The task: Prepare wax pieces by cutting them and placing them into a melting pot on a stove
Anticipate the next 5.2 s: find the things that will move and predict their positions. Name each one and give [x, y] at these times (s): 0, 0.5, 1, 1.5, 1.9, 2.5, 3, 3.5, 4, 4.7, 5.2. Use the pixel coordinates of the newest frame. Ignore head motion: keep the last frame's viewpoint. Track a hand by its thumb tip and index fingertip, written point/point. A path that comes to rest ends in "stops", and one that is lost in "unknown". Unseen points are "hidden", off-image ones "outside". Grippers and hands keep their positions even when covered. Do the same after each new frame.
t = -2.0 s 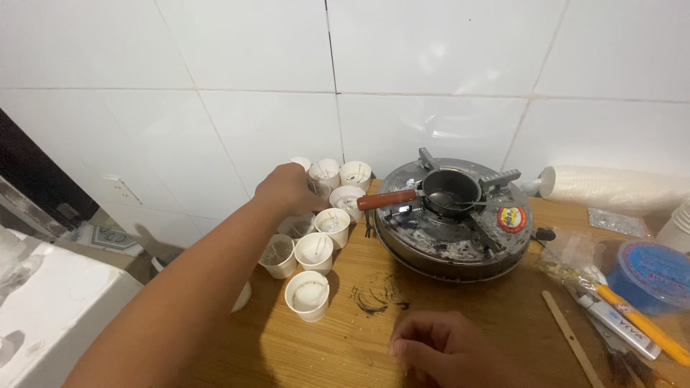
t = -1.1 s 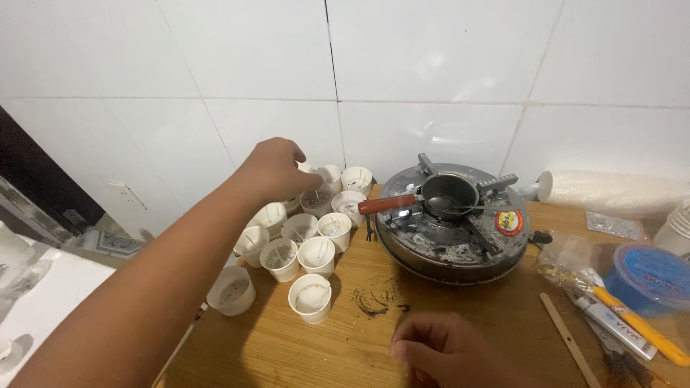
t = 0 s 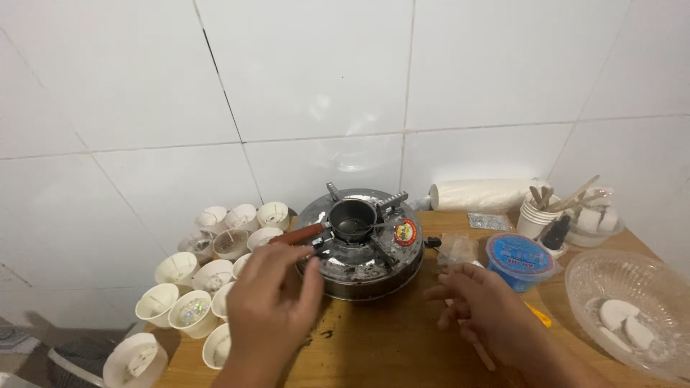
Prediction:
small melting pot with wooden handle: [351, 219] [351, 219] [351, 219] [368, 234] [370, 225] [367, 218] [364, 232] [360, 228] stops
round metal stove: [358, 248] [358, 248] [358, 248] [375, 266] [375, 268] [374, 268] [374, 267] [372, 256] stops
clear plastic bowl: [631, 310] [631, 310] [631, 310] [631, 310] [631, 310] [631, 310] [631, 310] [631, 310] [631, 310] [631, 310] [649, 319]
left hand: [312, 259]/[309, 251] [311, 260]/[304, 244] [299, 255]/[282, 228] [312, 264]/[309, 261] [302, 257]/[302, 246] [297, 254]/[299, 243] [307, 263]/[306, 259] [330, 267]/[312, 231] [354, 331]/[369, 269] [367, 313]/[366, 269] [443, 351]/[431, 304]
right hand: [442, 276]/[443, 284] [436, 277]/[433, 273] [449, 257]/[422, 256] [467, 252]/[440, 267] [469, 253]/[437, 268] [468, 252]/[437, 268] [470, 249]/[436, 268] [474, 242]/[430, 256] [477, 244]/[451, 247] [617, 206]/[608, 207] [649, 281]/[656, 285]

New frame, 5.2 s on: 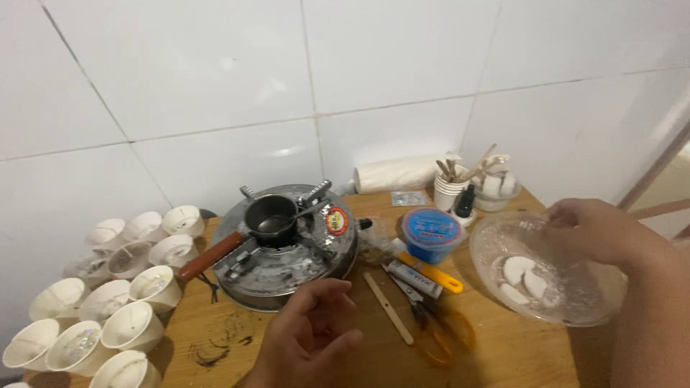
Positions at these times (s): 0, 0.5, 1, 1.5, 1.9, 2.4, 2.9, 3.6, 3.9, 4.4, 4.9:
clear plastic bowl: [542, 269] [533, 281] [521, 288] [464, 317] [374, 371] [342, 374] stops
orange-handled scissors: [429, 316] [429, 316] [429, 316] [429, 316] [429, 316] [429, 316] [429, 316] [429, 316] [429, 316] [429, 316] [454, 311]
left hand: [357, 335]/[347, 288] [351, 320]/[348, 292] [261, 280]/[281, 252] [263, 273]/[268, 254] [301, 316]/[305, 309] [296, 325]/[299, 325] [288, 350]/[306, 347] [321, 339]/[319, 329] [342, 339]/[342, 335] [337, 364]/[327, 356] [333, 363]/[330, 358]
right hand: [542, 235]/[548, 238] [538, 238]/[540, 247] [525, 230]/[526, 241] [469, 255]/[465, 256] [395, 306]/[396, 302] [360, 280]/[383, 289] [375, 284]/[393, 293] [436, 333]/[451, 320] [437, 338]/[432, 302] [439, 348]/[434, 310] [465, 323]/[446, 292]

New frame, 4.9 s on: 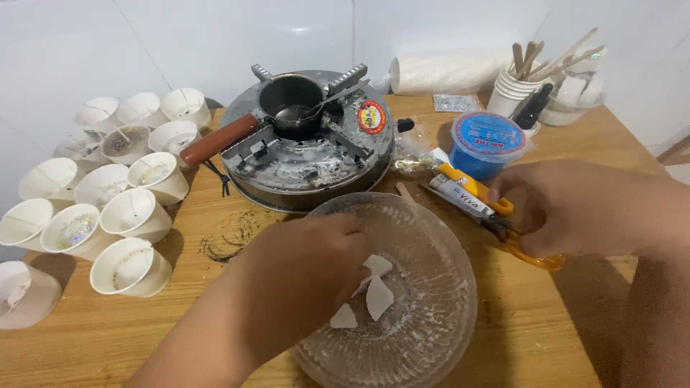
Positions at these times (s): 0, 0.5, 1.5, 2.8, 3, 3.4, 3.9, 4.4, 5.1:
orange-handled scissors: [507, 232] [546, 215] [542, 199] [520, 230] [506, 242] [512, 248] stops
flat wooden stick: [405, 192] [405, 192] [405, 192] [405, 192] [405, 192] [405, 192] [432, 209] [433, 161] [408, 217]
white wax wedge: [378, 299] [378, 299] [381, 303] [345, 208] [361, 215] [372, 218] [353, 220] [372, 269] [388, 268]
left hand: [360, 275]/[356, 269] [368, 294]/[360, 286] [372, 328]/[369, 301] [363, 219]/[352, 201] [368, 221]/[374, 207] [373, 226]/[384, 188] [355, 218]/[362, 191] [372, 273]/[369, 271] [363, 233]/[363, 210]
right hand: [518, 246]/[495, 212] [555, 240]/[528, 227] [528, 230]/[520, 221] [498, 267]/[521, 234] [510, 272]/[503, 234] [442, 231]/[452, 236] [445, 221]/[461, 222] [449, 186]/[455, 186] [444, 216]/[437, 207]

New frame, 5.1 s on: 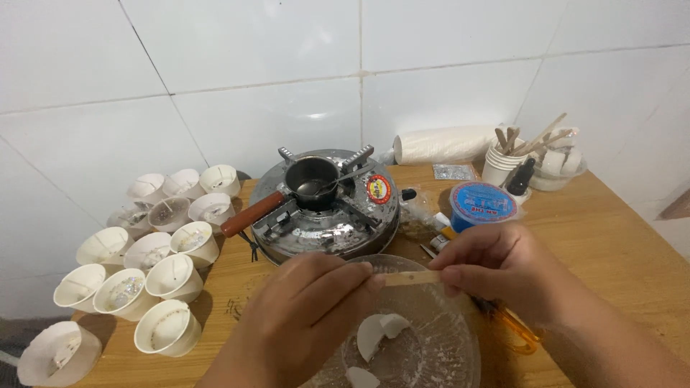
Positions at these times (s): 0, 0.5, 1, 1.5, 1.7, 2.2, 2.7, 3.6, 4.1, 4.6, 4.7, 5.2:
flat wooden stick: [411, 278] [410, 262] [417, 259] [569, 129] [547, 150] [531, 147] [536, 148] [530, 150] stops
half-round white wax piece: [369, 335] [369, 335] [369, 335] [385, 328] [392, 325] [385, 326] [371, 339] stops
left hand: [371, 294]/[371, 273] [358, 288]/[356, 265] [370, 295]/[369, 265] [403, 315]/[393, 299] [412, 322]/[399, 313] [409, 323]/[396, 311] [377, 295]/[377, 264] [362, 285]/[358, 255] [385, 343]/[373, 342] [382, 358]/[372, 348] [383, 358]/[384, 337] [374, 342]/[384, 345]
right hand: [445, 276]/[438, 267] [451, 260]/[448, 244] [467, 254]/[461, 253] [601, 139]/[605, 136] [570, 151]/[569, 143] [550, 151]/[550, 146] [539, 161]/[535, 147] [456, 275]/[464, 279] [467, 311]/[470, 304] [496, 326]/[494, 302] [504, 332]/[499, 304] [515, 331]/[492, 300]

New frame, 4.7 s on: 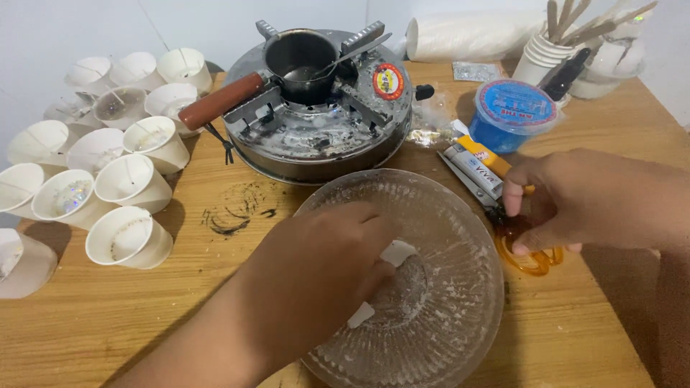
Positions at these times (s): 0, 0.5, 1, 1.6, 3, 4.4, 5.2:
orange-handled scissors: [507, 225] [508, 220] [544, 201] [526, 257] [471, 198] [498, 204] [498, 204]
half-round white wax piece: [376, 251] [376, 251] [376, 251] [376, 251] hidden [558, 175] [574, 171]
white wax wedge: [398, 252] [400, 249] [394, 211] [396, 191] hidden [399, 294] [399, 294]
small white wax piece: [361, 315] [361, 315] [361, 315] [361, 315] [361, 315] [361, 315] [404, 268]
left hand: [386, 272]/[389, 250] [378, 256]/[389, 258] [399, 212]/[407, 200] [399, 189]/[409, 184] [382, 264]/[414, 228] [356, 309]/[361, 307] [381, 279]/[408, 249]
right hand: [520, 249]/[517, 220] [535, 247]/[511, 216] [572, 229]/[513, 185] [559, 320]/[519, 293] [482, 198]/[502, 208] [571, 176]/[574, 180] [529, 151]/[529, 168]

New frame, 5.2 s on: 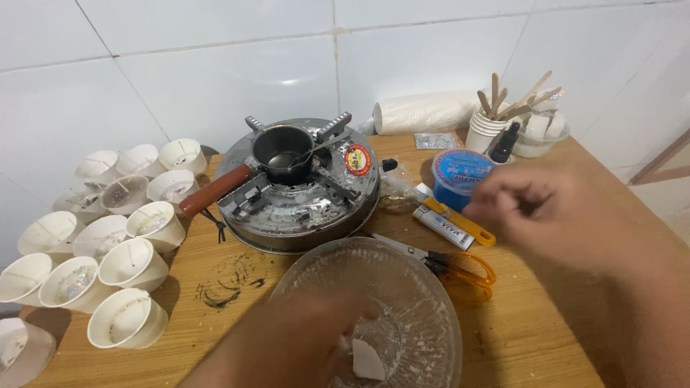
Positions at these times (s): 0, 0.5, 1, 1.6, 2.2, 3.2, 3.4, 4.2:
clear plastic bowl: [367, 322] [367, 322] [367, 322] [343, 318] stops
orange-handled scissors: [444, 266] [444, 266] [444, 266] [444, 266] [445, 266] [424, 256] [415, 264] [428, 264]
white wax wedge: [368, 360] [368, 360] [368, 360] [369, 358] [361, 271] [327, 276] [334, 278] [332, 244]
small white wax piece: [370, 335] [386, 306] [515, 229] [518, 212] [524, 213] stops
left hand: [358, 342]/[380, 312] [391, 305]/[386, 273] [408, 362]/[399, 322] [365, 362]/[367, 335] [361, 265]/[363, 255] [318, 244]/[353, 241] [333, 273]/[357, 242] [324, 249]/[321, 208]
right hand: [472, 217]/[475, 230] [400, 313]/[388, 285] [512, 220]/[502, 224] [519, 203]/[511, 207] [464, 281]/[468, 257] [424, 291]/[409, 267] [400, 292]/[397, 277] [401, 299]/[389, 258]

